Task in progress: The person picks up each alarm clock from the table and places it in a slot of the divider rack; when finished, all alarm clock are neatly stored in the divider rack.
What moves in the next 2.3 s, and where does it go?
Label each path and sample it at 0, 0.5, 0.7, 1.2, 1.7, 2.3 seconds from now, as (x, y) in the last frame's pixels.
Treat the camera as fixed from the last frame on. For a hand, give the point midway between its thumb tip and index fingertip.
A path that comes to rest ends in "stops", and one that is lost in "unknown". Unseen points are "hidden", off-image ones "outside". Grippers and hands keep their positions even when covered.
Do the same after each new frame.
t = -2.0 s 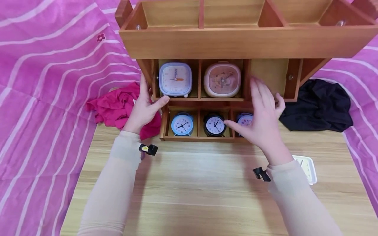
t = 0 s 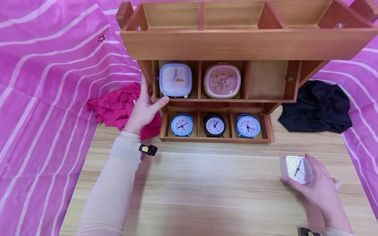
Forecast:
white square alarm clock: (298, 170) (298, 153) (301, 142) (300, 115) (281, 89) (269, 81)
right hand: (297, 167) (299, 152) (302, 141) (299, 114) (278, 87) (267, 76)

